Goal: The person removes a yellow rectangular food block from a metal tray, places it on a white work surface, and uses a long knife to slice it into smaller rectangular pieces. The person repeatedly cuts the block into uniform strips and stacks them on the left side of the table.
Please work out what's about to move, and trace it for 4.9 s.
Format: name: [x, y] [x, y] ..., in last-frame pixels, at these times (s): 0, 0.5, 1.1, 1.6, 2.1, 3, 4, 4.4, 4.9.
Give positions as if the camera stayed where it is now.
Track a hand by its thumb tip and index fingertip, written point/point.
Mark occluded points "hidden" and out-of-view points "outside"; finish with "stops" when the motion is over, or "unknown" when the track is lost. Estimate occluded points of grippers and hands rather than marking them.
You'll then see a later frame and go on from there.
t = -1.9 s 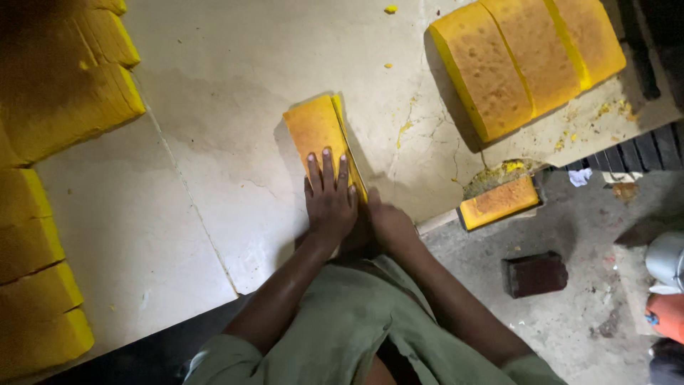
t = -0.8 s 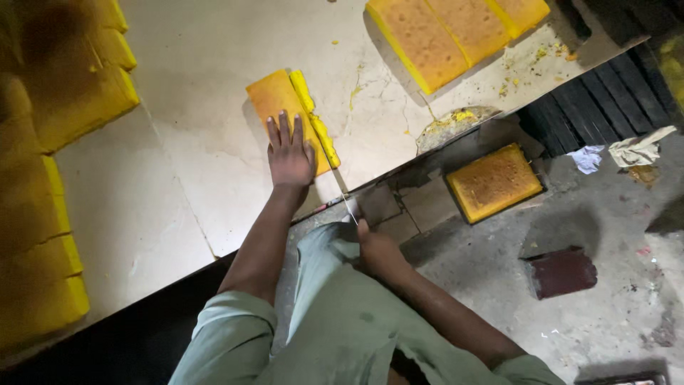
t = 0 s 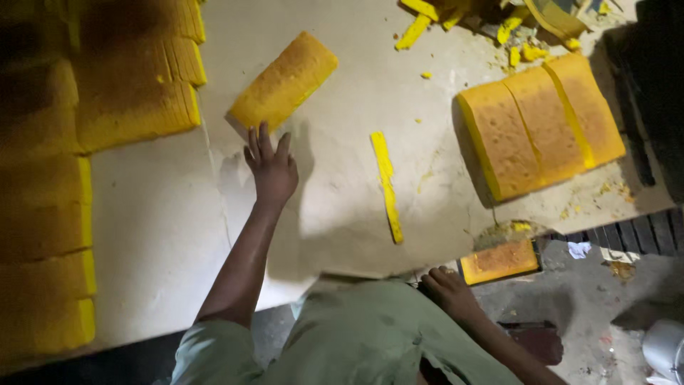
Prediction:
long knife: [415, 185] [434, 83] [422, 202] [403, 211] [415, 257] [394, 202] [406, 254] [379, 192] [387, 207]
yellow cake block: [283, 83] [256, 88] [365, 235] [351, 238] [347, 240] [351, 234] [355, 231] [355, 238] [359, 236]
left hand: [294, 159]/[290, 133] [288, 109]/[272, 49] [383, 252]/[392, 204] [400, 228]/[389, 200] [399, 228]/[388, 201] [394, 223]/[381, 194] [389, 226]/[376, 199] stops
right hand: [422, 287]/[424, 278] [433, 147]/[435, 150] [439, 250]/[436, 237] [418, 274]/[423, 256] [423, 320]/[429, 291] [404, 269]/[414, 240] [402, 314]/[411, 280] [393, 265]/[402, 238] [396, 271]/[407, 238]

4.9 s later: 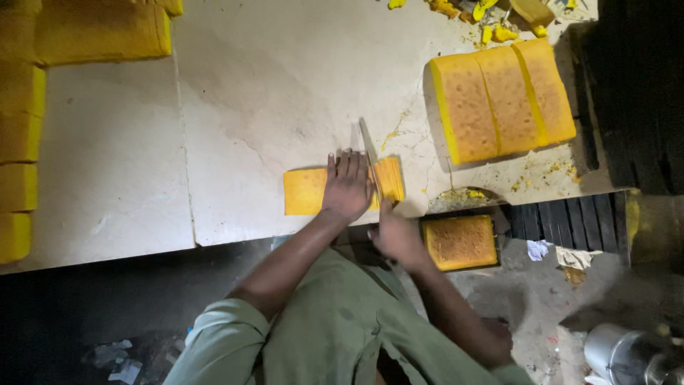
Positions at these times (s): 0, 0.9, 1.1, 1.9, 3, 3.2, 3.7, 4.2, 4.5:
long knife: [372, 166] [376, 195] [369, 188] [361, 153] [361, 180] [353, 148] [356, 169] [360, 198] [343, 147]
left hand: [369, 180]/[360, 151] [365, 180]/[356, 154] [364, 178]/[355, 152] [360, 180]/[351, 150] [355, 180]/[345, 153] [354, 181]/[344, 152] [351, 180]/[340, 153] stops
right hand: [375, 228]/[388, 198] [374, 252]/[384, 218] [374, 259]/[383, 222] [365, 223]/[379, 187] [370, 251]/[377, 225] [359, 222]/[370, 193] [362, 236]/[373, 207] [363, 261]/[373, 235] [354, 221]/[365, 189]

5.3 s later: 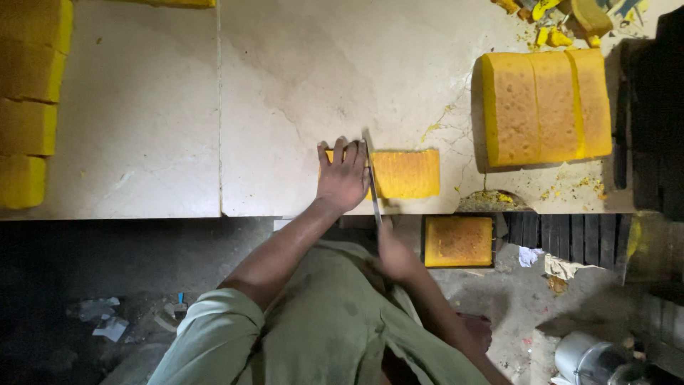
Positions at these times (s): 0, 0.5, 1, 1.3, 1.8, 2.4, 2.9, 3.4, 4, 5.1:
long knife: [372, 180] [364, 138] [366, 154] [366, 163] [358, 147] [360, 154] [359, 195] [360, 205] [357, 194] [348, 150]
yellow cake block: [381, 173] [381, 177] [382, 173] [385, 178] [382, 178] [386, 176] [389, 179] stops
left hand: [365, 172]/[359, 143] [363, 174]/[358, 143] [361, 174]/[356, 144] [361, 176]/[357, 147] [355, 173]/[351, 143] [352, 175]/[348, 144] [353, 175]/[348, 144] [349, 176]/[345, 146] [348, 178]/[343, 146] [340, 178]/[338, 148]
right hand: [374, 250]/[384, 213] [363, 220]/[377, 189] [361, 228]/[380, 195] [359, 242]/[378, 204] [358, 218]/[374, 186] [357, 230]/[372, 197] [358, 264]/[372, 229] [349, 276]/[368, 240] [352, 256]/[364, 219] [341, 223]/[361, 190]

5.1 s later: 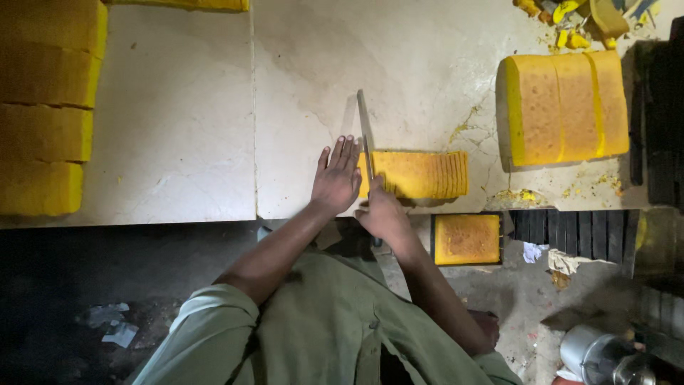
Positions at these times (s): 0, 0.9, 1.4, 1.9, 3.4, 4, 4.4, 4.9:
long knife: [367, 141] [392, 142] [466, 149] [424, 148] [363, 102] [500, 164] [535, 160] [542, 122]
yellow cake block: [533, 110] [533, 110] [533, 110] [533, 110] [533, 110] [533, 110] [533, 110] [488, 133]
cake end slice: hidden [357, 158] [327, 143] outside stops
left hand: [360, 169]/[358, 140] [367, 159]/[355, 142] [353, 139]/[345, 129] [381, 221]/[368, 176] [294, 145]/[269, 114] [458, 202]/[472, 177] [507, 54]/[520, 29] [473, 97]/[471, 70]
right hand: [358, 214]/[379, 181] [389, 213]/[403, 187] [469, 205]/[474, 193] [438, 193]/[443, 185] [370, 163]/[371, 158] [487, 220]/[492, 219] [513, 199]/[515, 197] [515, 169]/[522, 166]

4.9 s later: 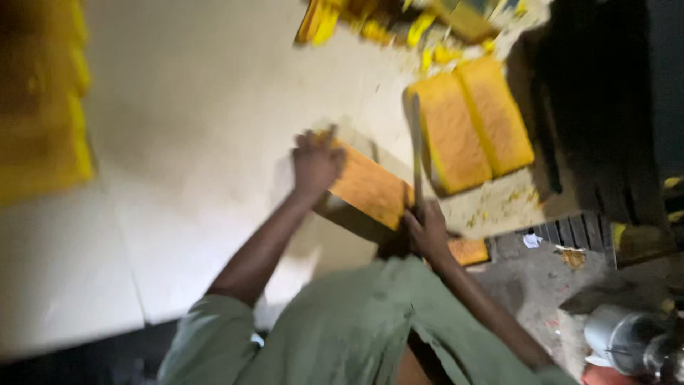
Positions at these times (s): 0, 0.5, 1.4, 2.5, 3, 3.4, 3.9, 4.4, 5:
long knife: [418, 158] [364, 209] [324, 222] [335, 231] [331, 266] [311, 215] [315, 234] [321, 275] [321, 275]
yellow cake block: [363, 184] [283, 236] [258, 261] [263, 256] [253, 258] [254, 264] [257, 257] stops
left hand: [339, 152]/[329, 127] [318, 249]/[297, 208] [323, 245]/[311, 213] [313, 240]/[303, 219] [309, 244]/[298, 218] [306, 245]/[295, 216] [307, 245]/[295, 216] [303, 245]/[291, 217] [298, 247]/[284, 217]
right hand: [403, 213]/[412, 207] [370, 261]/[371, 258] [339, 293]/[345, 270] [354, 295]/[357, 273] [338, 327]/[345, 303] [323, 280]/[331, 260] [328, 300]/[333, 274] [317, 347]/[334, 307] [317, 334]/[327, 301]

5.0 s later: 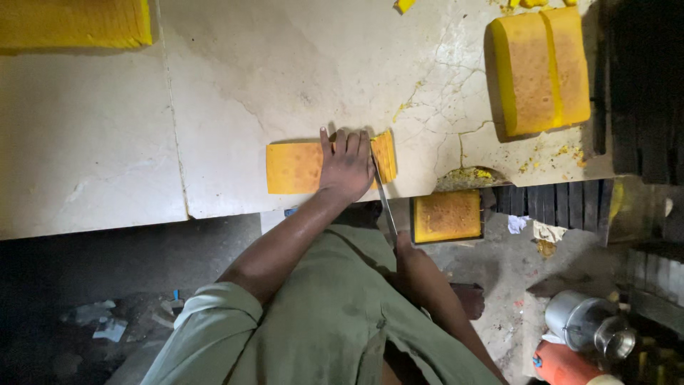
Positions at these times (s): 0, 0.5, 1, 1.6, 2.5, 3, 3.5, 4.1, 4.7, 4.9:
long knife: [385, 196] [369, 143] [362, 128] [361, 130] [365, 180] [350, 124] [355, 131] [355, 140] [351, 164] [340, 125]
yellow cake block: [330, 164] [332, 163] [331, 165] [334, 163] [337, 160] [339, 166] [339, 161] [341, 163] [340, 163] [344, 168]
left hand: [370, 163]/[361, 130] [365, 164]/[357, 131] [363, 160]/[354, 127] [361, 159]/[353, 127] [355, 162]/[346, 129] [352, 164]/[344, 129] [351, 161]/[342, 126] [349, 161]/[339, 128] stops
right hand: [375, 250]/[387, 222] [370, 222]/[381, 189] [363, 200]/[374, 174] [364, 204]/[374, 177] [359, 238]/[368, 209] [353, 202]/[365, 169] [354, 209]/[368, 181] [356, 217]/[368, 184] [353, 231]/[366, 201] [348, 207]/[358, 176]

